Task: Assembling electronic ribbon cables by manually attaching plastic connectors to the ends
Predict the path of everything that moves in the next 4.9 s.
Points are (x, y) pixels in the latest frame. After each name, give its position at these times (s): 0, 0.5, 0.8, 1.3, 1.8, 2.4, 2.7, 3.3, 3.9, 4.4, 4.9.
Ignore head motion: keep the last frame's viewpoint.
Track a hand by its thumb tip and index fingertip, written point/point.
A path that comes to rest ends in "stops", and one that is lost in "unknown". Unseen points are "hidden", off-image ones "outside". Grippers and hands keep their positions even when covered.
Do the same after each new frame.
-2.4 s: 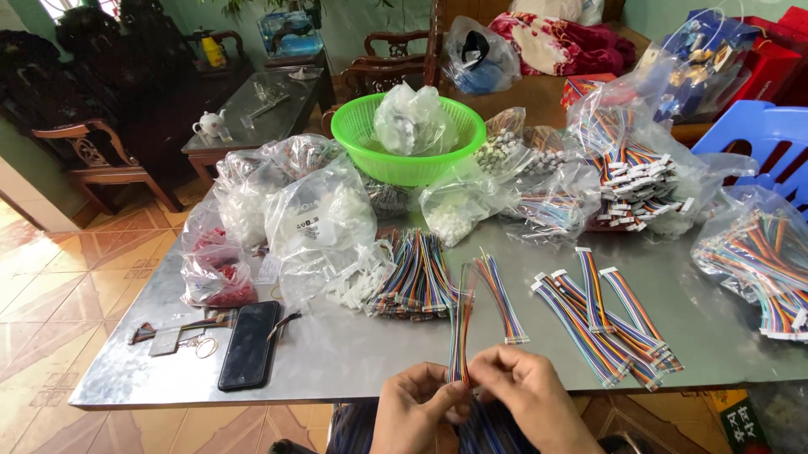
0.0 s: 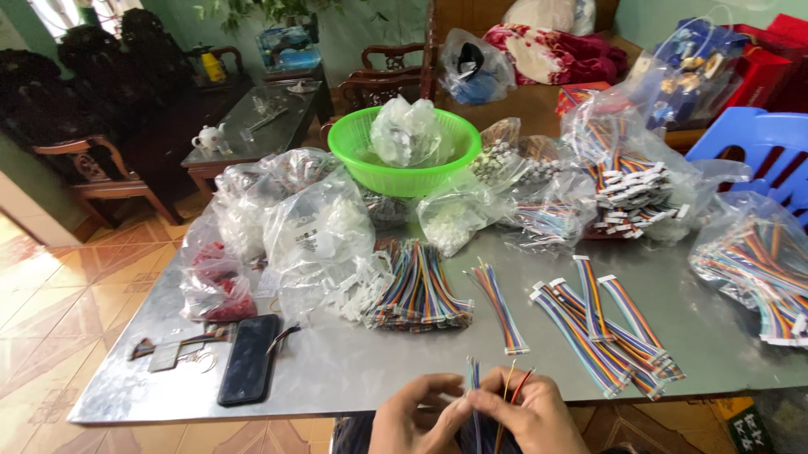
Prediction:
rainbow ribbon cable: (486, 416) (488, 417) (492, 414) (496, 409) (480, 400) (499, 403) (498, 403) (499, 407) (487, 392) stops
white plastic connector: hidden hidden hidden hidden hidden hidden (369, 343) (389, 355) (437, 375) (451, 379) (455, 388)
small bunch of white plastic connectors: hidden hidden hidden hidden hidden (355, 325) (372, 342) (383, 348) stops
left hand: (468, 404)/(458, 387) (469, 390)/(452, 405) (467, 388)/(457, 393) (459, 388)/(453, 396) (451, 380)/(449, 393) (358, 332)/(356, 315) (375, 352)/(372, 328) (402, 371)/(404, 359) (439, 380)/(439, 374) (446, 378)/(452, 366) (450, 385)/(456, 375)
right hand: (469, 394)/(475, 402) (458, 410)/(463, 419) (458, 410)/(474, 425) (458, 414)/(484, 428) (458, 396)/(465, 412) (474, 381)/(476, 399) (474, 379)/(474, 399) (474, 379)/(480, 402) (472, 387)/(482, 405) (467, 392)/(470, 408) (470, 397)/(482, 416)

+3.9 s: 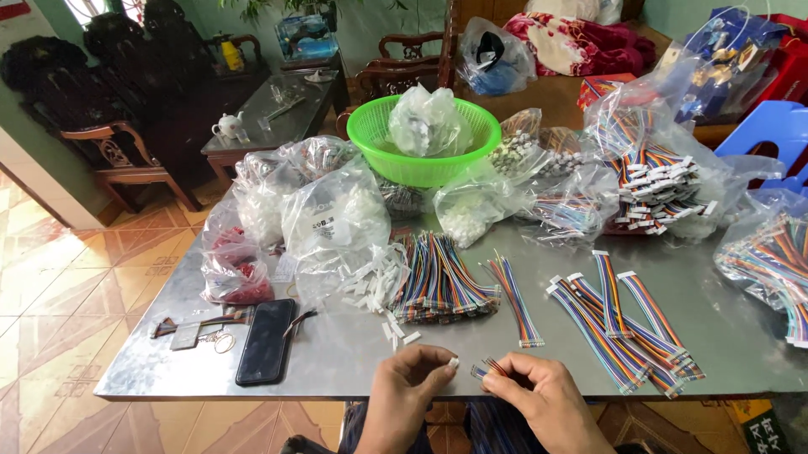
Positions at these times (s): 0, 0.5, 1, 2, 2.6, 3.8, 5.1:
white plastic connector: (453, 363) (466, 368) (471, 377) (463, 362) (467, 369) (483, 370) (475, 369)
left hand: (455, 368)/(455, 362) (462, 367)/(468, 355) (466, 373)/(472, 364) (461, 372)/(461, 371) (469, 366)/(470, 381) (473, 370)/(476, 379) (469, 367)/(476, 354)

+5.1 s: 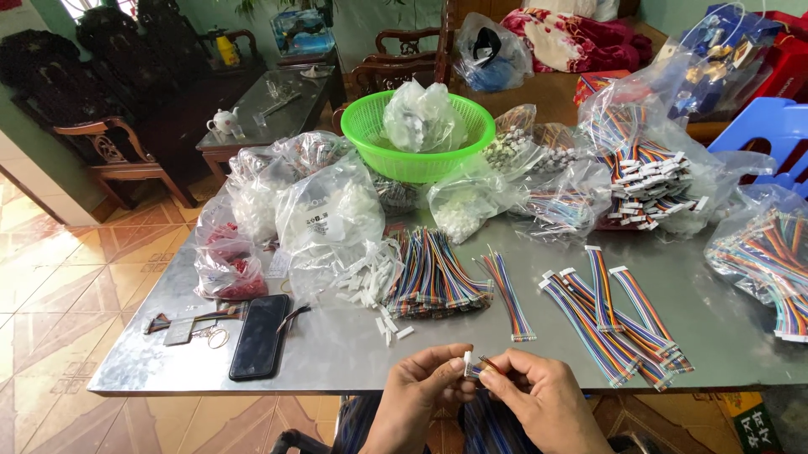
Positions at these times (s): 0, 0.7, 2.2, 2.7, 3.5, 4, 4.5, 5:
right hand: (484, 373)/(484, 388) (482, 376)/(480, 385) (486, 375)/(489, 384) (485, 372)/(486, 389) (474, 371)/(481, 394) (470, 380)/(475, 396) (474, 386)/(486, 396) (473, 388)/(486, 396)

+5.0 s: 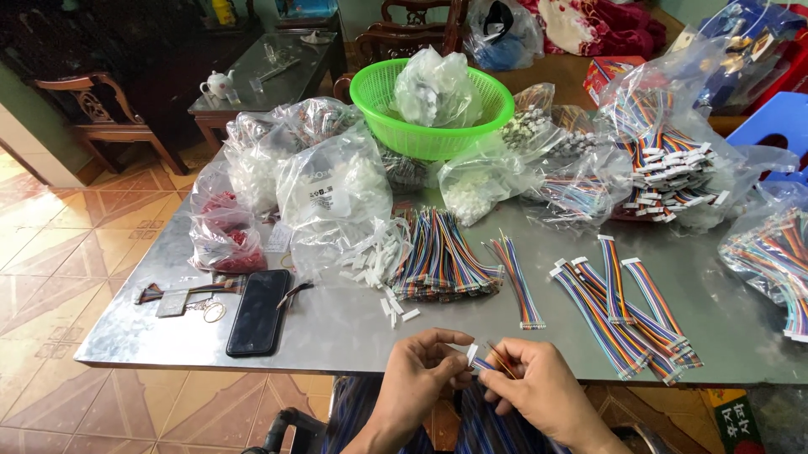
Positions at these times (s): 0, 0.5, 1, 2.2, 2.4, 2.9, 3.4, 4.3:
left hand: (467, 356)/(473, 343) (468, 358)/(475, 345) (470, 358)/(477, 347) (468, 353)/(474, 344) (467, 354)/(472, 342) (465, 355)/(475, 347) (465, 347)/(475, 344) (467, 344)/(466, 368)

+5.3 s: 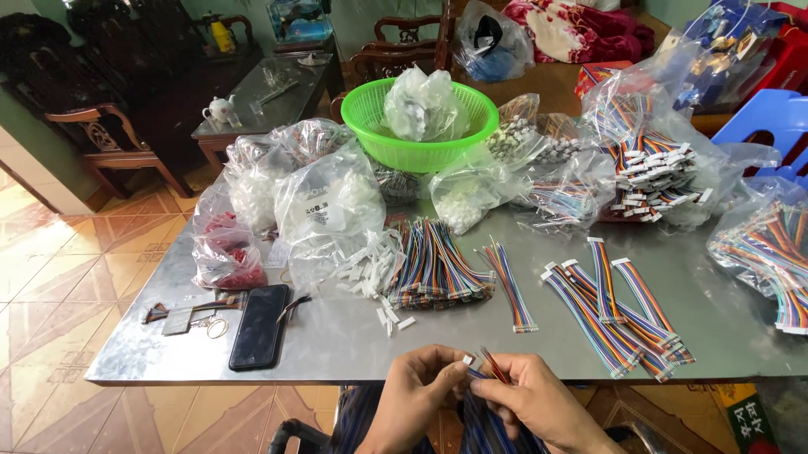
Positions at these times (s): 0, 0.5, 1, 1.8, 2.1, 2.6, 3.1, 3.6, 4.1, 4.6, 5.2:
right hand: (471, 383)/(479, 396) (471, 383)/(493, 391) (472, 377)/(488, 390) (470, 373)/(486, 388) (471, 374)/(488, 386) (477, 378)/(495, 387) (475, 375)/(492, 386) (472, 381)/(469, 383) (478, 381)/(494, 390) (481, 380)/(502, 387) (479, 379)/(492, 389)

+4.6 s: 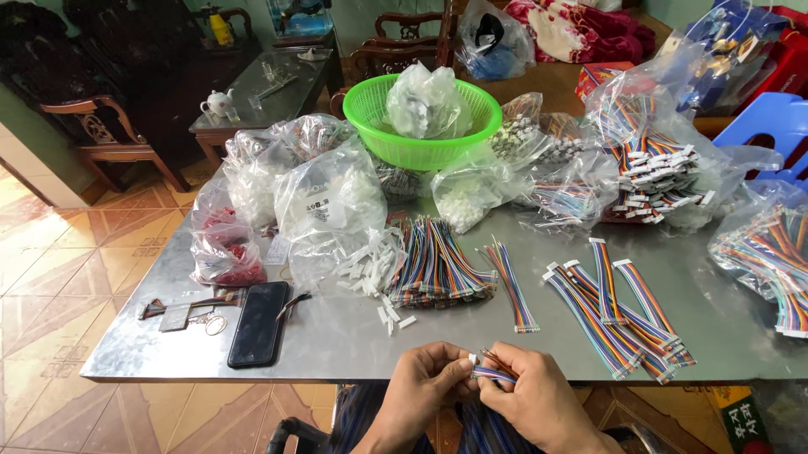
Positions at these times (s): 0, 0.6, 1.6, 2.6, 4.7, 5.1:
white plastic connector: (473, 361) (470, 358) (469, 355) (467, 356) (483, 305) (457, 335)
right hand: (482, 379)/(504, 386) (480, 378)/(493, 388) (473, 369)/(488, 381) (476, 373)/(501, 385) (494, 348)/(493, 351) (493, 346)/(494, 352)

